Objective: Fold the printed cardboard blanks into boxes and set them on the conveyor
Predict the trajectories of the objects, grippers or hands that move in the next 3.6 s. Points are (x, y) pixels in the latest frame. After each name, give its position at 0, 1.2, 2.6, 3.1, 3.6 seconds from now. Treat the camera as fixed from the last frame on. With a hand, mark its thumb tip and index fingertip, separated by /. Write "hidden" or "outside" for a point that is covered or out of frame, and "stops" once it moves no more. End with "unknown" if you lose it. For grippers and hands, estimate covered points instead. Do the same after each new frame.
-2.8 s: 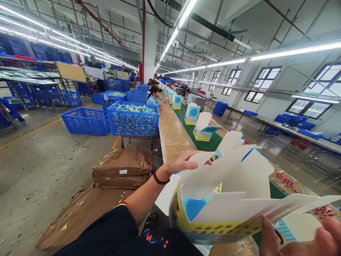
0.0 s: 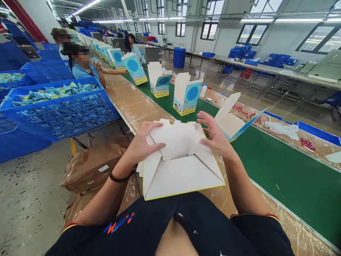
blue and yellow printed cardboard box: (180, 160) (157, 166) (291, 171) stops
blue and yellow printed cardboard box: (147, 149) (147, 149) hidden (169, 156) (180, 154)
left hand: (163, 143)/(162, 126) (142, 139)/(142, 128) unknown
right hand: (193, 138)/(194, 114) (188, 150)/(183, 154) (204, 148)/(204, 148) (188, 150)/(191, 148) (204, 140)/(206, 143)

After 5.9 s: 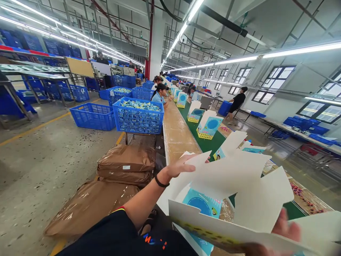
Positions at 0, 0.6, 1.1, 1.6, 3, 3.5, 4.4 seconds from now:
blue and yellow printed cardboard box: (234, 203) (239, 212) (232, 211) (226, 213) (213, 226) (203, 219) (198, 216)
left hand: (196, 169)/(208, 165) (198, 167)/(218, 158) (211, 185)/(209, 169) (206, 179)/(205, 165) (204, 200)/(208, 179) (196, 200)/(208, 175) (201, 204)/(208, 171)

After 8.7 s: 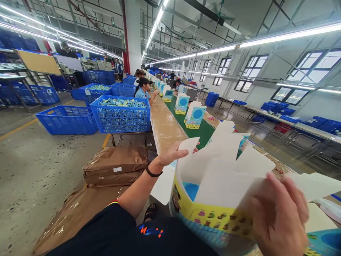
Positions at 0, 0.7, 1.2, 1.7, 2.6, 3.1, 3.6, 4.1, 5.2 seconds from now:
blue and yellow printed cardboard box: (224, 196) (222, 208) (213, 203) (217, 205) (210, 204) (209, 204) (203, 200) (196, 209) (189, 203)
left hand: (189, 153)/(199, 149) (183, 153)/(204, 156) (194, 181)/(197, 170) (192, 173)/(193, 163) (193, 171)/(201, 166) (196, 164)/(197, 165) (193, 170)/(190, 172) (191, 187)/(196, 171) (191, 185)/(196, 171)

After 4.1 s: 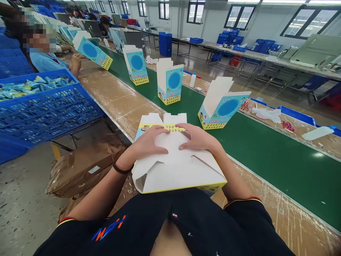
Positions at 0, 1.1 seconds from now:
right hand: (178, 148)/(172, 127) (176, 156)/(174, 131)

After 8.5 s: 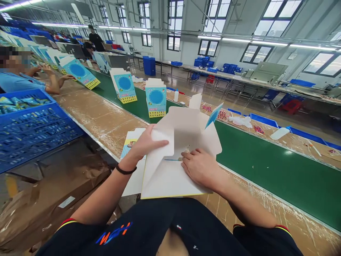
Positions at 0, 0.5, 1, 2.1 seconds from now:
blue and yellow printed cardboard box: (178, 156) (176, 153) (173, 166) (164, 165)
left hand: (167, 140)/(160, 128) (160, 137)/(156, 127) (156, 140)/(155, 145) (156, 142)/(154, 130)
right hand: (181, 161)/(183, 164) (219, 135)/(218, 116) (192, 143)/(195, 151) unknown

